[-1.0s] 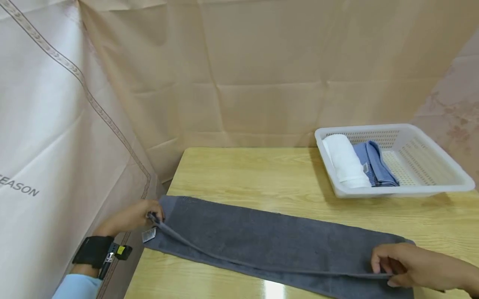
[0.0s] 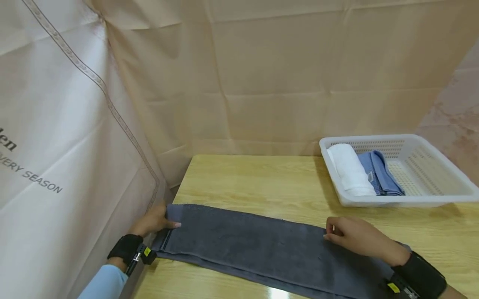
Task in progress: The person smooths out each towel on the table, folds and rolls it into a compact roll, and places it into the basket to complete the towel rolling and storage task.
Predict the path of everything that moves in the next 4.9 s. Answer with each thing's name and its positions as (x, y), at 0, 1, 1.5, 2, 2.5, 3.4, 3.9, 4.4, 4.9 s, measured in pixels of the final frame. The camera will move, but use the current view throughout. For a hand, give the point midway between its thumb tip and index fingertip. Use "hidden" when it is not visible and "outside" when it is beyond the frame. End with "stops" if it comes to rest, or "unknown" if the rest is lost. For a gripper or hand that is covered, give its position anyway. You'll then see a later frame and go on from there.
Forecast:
dark gray towel: (275, 250) (297, 249) (292, 237) (284, 247) (270, 230) (278, 214) (278, 213) (281, 228) (281, 235)
left hand: (178, 217) (267, 208) (232, 216) (232, 220) (227, 223) (260, 233) (254, 259) (257, 248) (258, 282)
right hand: (325, 239) (284, 217) (325, 209) (331, 228) (306, 216) (298, 210) (292, 263) (303, 260) (297, 291)

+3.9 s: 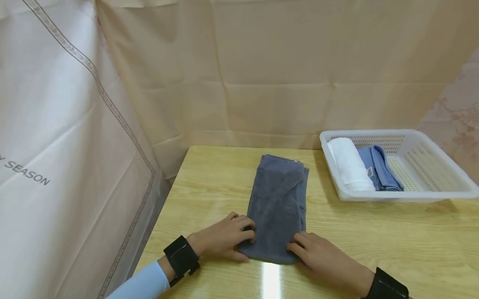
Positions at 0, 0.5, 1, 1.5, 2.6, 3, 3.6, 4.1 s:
dark gray towel: (278, 208) (280, 223) (280, 230) (280, 209) (281, 206) (281, 203) stops
left hand: (252, 253) (257, 243) (257, 276) (264, 253) (265, 246) (266, 233) (267, 237) (265, 228)
right hand: (291, 257) (303, 255) (296, 286) (303, 254) (301, 247) (303, 236) (299, 241) (299, 228)

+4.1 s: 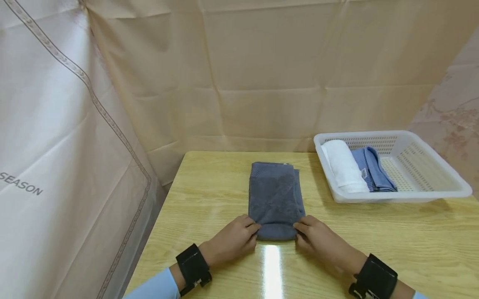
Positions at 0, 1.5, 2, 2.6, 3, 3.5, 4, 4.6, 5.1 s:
dark gray towel: (275, 203) (274, 204) (277, 208) (278, 210) (277, 215) (274, 208) (275, 210) stops
left hand: (261, 232) (261, 228) (263, 230) (261, 233) (261, 227) (260, 220) (261, 226) stops
right hand: (295, 231) (295, 228) (296, 230) (294, 242) (293, 234) (289, 227) (288, 226) (288, 232) (291, 229)

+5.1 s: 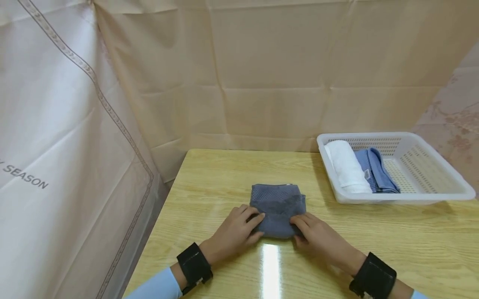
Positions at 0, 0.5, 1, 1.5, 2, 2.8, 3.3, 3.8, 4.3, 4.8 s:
dark gray towel: (277, 212) (278, 217) (276, 213) (277, 217) (276, 219) (277, 223) (274, 222) (275, 221) (274, 217) (276, 222)
right hand: (293, 228) (293, 218) (290, 223) (290, 221) (288, 215) (286, 219) (283, 225) (280, 224) (281, 217) (279, 222)

